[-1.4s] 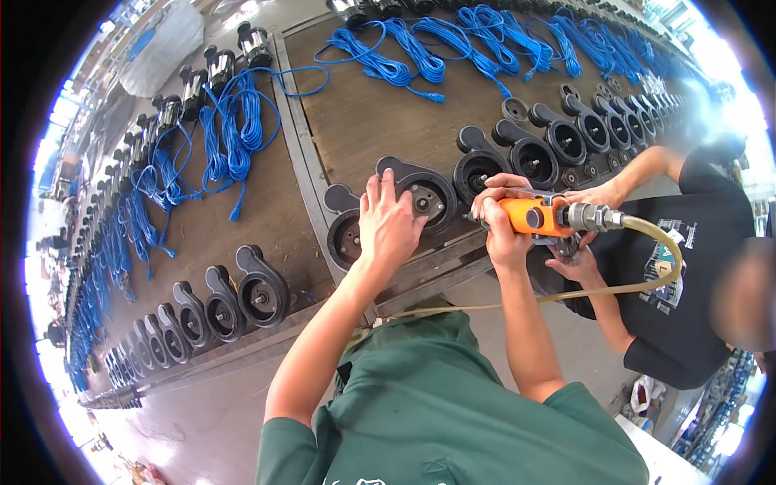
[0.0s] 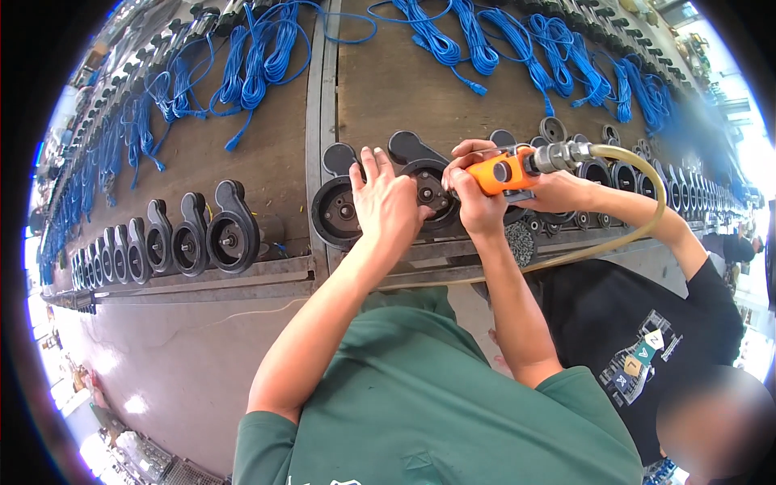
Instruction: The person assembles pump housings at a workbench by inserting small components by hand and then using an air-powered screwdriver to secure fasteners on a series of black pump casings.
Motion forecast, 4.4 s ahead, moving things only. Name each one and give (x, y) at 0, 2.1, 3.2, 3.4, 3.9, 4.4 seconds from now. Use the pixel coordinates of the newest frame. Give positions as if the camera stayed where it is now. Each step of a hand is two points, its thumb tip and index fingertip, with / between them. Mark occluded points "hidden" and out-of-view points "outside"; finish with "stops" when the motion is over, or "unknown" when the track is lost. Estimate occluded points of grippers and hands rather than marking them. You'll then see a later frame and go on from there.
orange pneumatic screwdriver with air hose: (503, 172) (468, 136) (466, 115) (450, 108) (445, 110) (491, 167)
left hand: (422, 212)/(409, 183) (397, 186)/(383, 170) stops
right hand: (456, 170)/(459, 152) (415, 139)/(426, 121) (416, 120)/(427, 102) (400, 121)/(412, 101) (398, 118)/(405, 107) (439, 163)/(443, 142)

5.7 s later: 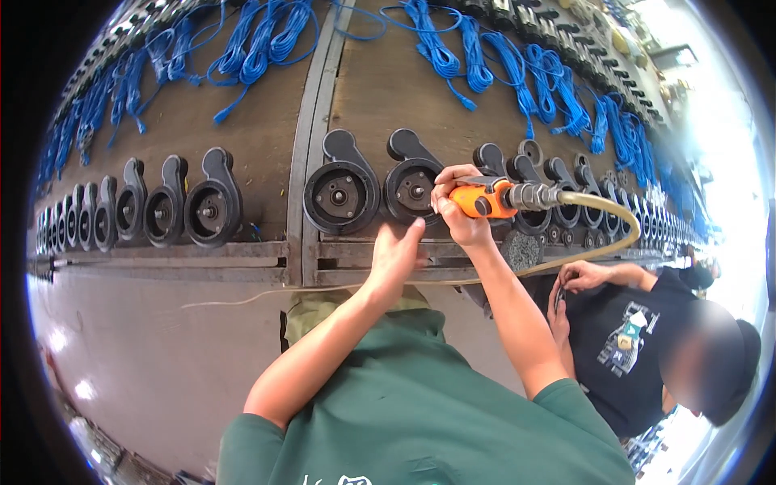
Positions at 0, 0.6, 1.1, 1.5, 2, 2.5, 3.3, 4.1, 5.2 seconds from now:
orange pneumatic screwdriver with air hose: (481, 200) (485, 187) (476, 173) (470, 180) (466, 189) (510, 168) (505, 165) (579, 218) (563, 218)
left hand: (420, 224)/(414, 224) (410, 207)/(403, 196) (418, 214)/(403, 204) (423, 219)/(402, 212) (424, 223)/(410, 214) (427, 224)/(412, 217) (429, 228)/(411, 218) (463, 262)/(459, 262) (480, 235)/(489, 202)
right hand: (439, 196)/(442, 182) (443, 196)/(442, 179) (429, 180)/(430, 163) (424, 188)/(425, 171) (421, 201)/(421, 185) (467, 170)/(467, 154) (460, 172)/(460, 152) (540, 196)/(546, 175) (535, 206)/(540, 193)

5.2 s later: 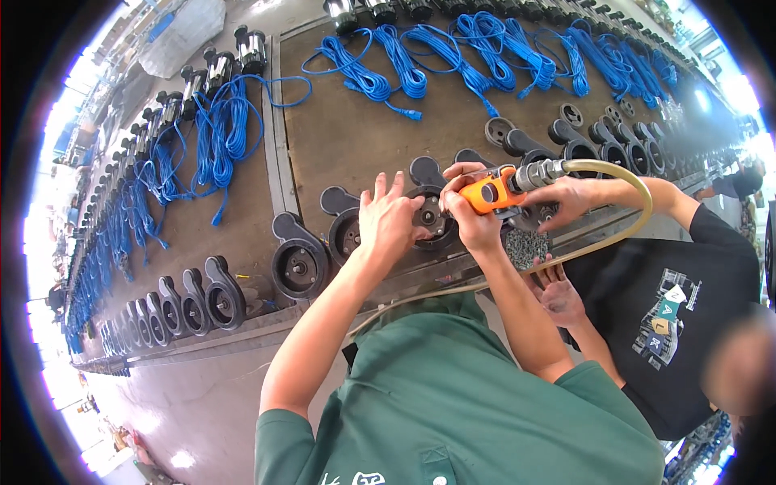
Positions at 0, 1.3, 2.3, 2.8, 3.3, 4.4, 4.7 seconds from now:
orange pneumatic screwdriver with air hose: (491, 193) (495, 166) (498, 211) (496, 208) (489, 203) (460, 193) (460, 196)
left hand: (422, 236)/(422, 199) (431, 233)/(419, 215) (425, 235)/(416, 217) (425, 231)/(418, 216) (425, 226)/(418, 211) (430, 238)/(429, 253) (428, 236)/(431, 249)
right hand: (449, 194)/(451, 176) (453, 169)/(456, 154) (453, 214)/(455, 196) (452, 213)/(454, 195) (446, 210)/(449, 191) (416, 202)/(417, 185) (418, 204)/(418, 187)

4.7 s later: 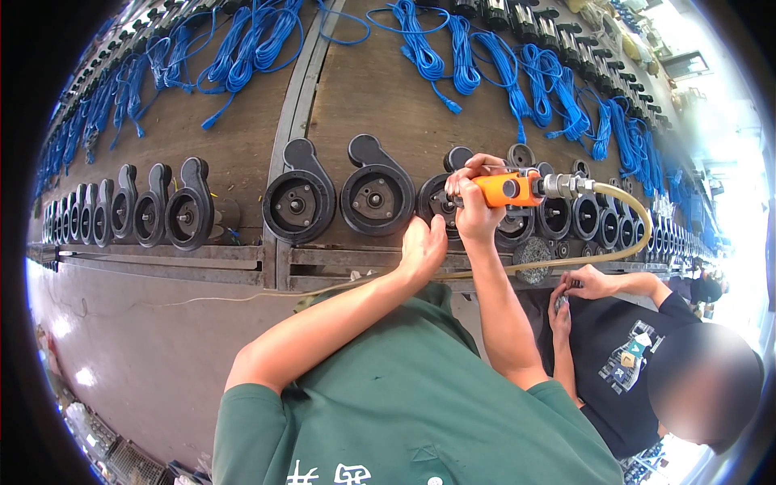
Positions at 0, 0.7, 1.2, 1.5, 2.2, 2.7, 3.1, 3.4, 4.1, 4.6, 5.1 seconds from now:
orange pneumatic screwdriver with air hose: (508, 189) (494, 197) (496, 184) (494, 181) (528, 205) (528, 229) (518, 233) (531, 222) (529, 189) (511, 183) (594, 268)
left hand: (434, 218)/(429, 233) (439, 218)/(434, 238) (440, 218)/(433, 237) (440, 219)/(434, 238) (438, 218)/(433, 232) (437, 218)/(435, 236) (438, 222)/(433, 237) (442, 219)/(440, 236) (451, 223)/(449, 231) (454, 225)/(447, 237) (494, 235)/(494, 210)
right hand: (463, 180)/(471, 164) (448, 189)/(458, 171) (448, 180)/(455, 166) (445, 179)/(453, 168) (479, 193)/(486, 168) (486, 216)/(494, 199) (476, 222)/(484, 210) (487, 208)/(493, 188) (491, 178)/(496, 163) (476, 175)/(482, 158) (569, 241)/(579, 226)

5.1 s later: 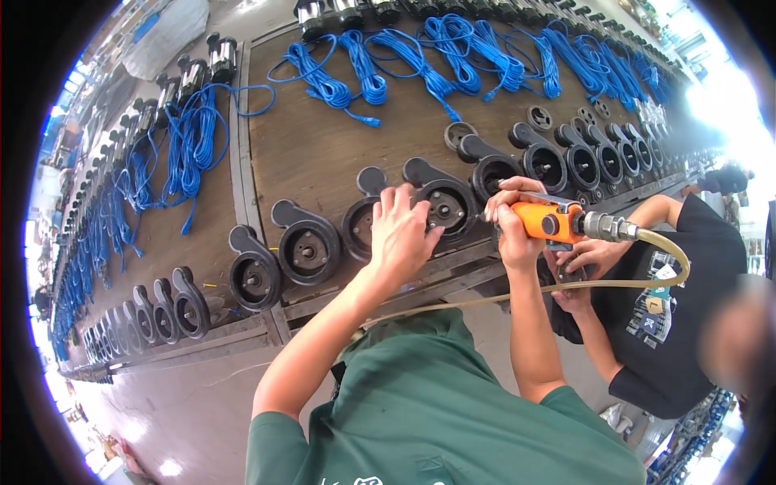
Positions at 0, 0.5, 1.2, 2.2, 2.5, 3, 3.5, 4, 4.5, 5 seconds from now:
orange pneumatic screwdriver with air hose: (546, 222) (513, 191) (504, 155) (479, 153) (471, 151) (485, 154) (512, 182) (510, 194) (502, 182) (483, 182)
left hand: (436, 230)/(428, 206) (438, 229)/(427, 198) (439, 227)/(425, 213) (440, 224)/(426, 213) (439, 225)/(424, 213) (438, 224)/(424, 213) (440, 223)/(425, 212) (441, 224)/(425, 215) (453, 249)/(440, 254) (438, 224)/(434, 238)
right hand: (501, 206)/(507, 184) (469, 188)/(473, 172) (464, 160)/(463, 145) (439, 166)/(446, 149) (433, 168)/(438, 146) (445, 168)/(448, 144) (473, 190)/(473, 173) (470, 202)/(472, 186) (459, 190)/(454, 172) (443, 192)/(440, 176)

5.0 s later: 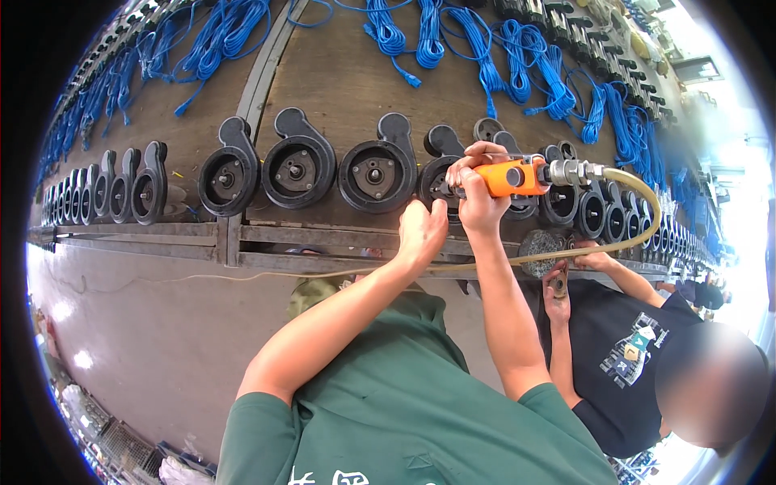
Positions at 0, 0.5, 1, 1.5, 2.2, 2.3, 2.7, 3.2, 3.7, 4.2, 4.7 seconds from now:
orange pneumatic screwdriver with air hose: (510, 178) (501, 173) (496, 178) (490, 174) (539, 199) (532, 202) (533, 203) (537, 166) (525, 167) (600, 218) (594, 208)
left hand: (438, 203)/(427, 215) (442, 208)/(429, 217) (444, 202)/(433, 216) (442, 200)/(434, 215) (437, 198)/(431, 213) (437, 200)/(430, 214) (440, 200)/(432, 214) (464, 208)/(452, 214) (462, 209)/(451, 224) (493, 206)/(494, 189) (499, 203)/(502, 171)
right hand: (465, 170)/(470, 152) (455, 169)/(461, 154) (447, 172)/(455, 158) (445, 171)/(450, 152) (497, 187)/(502, 170) (492, 191)/(497, 176) (490, 191)/(496, 179) (494, 151)/(502, 134) (484, 156)/(488, 145) (567, 189)/(573, 175) (567, 189)/(569, 181)

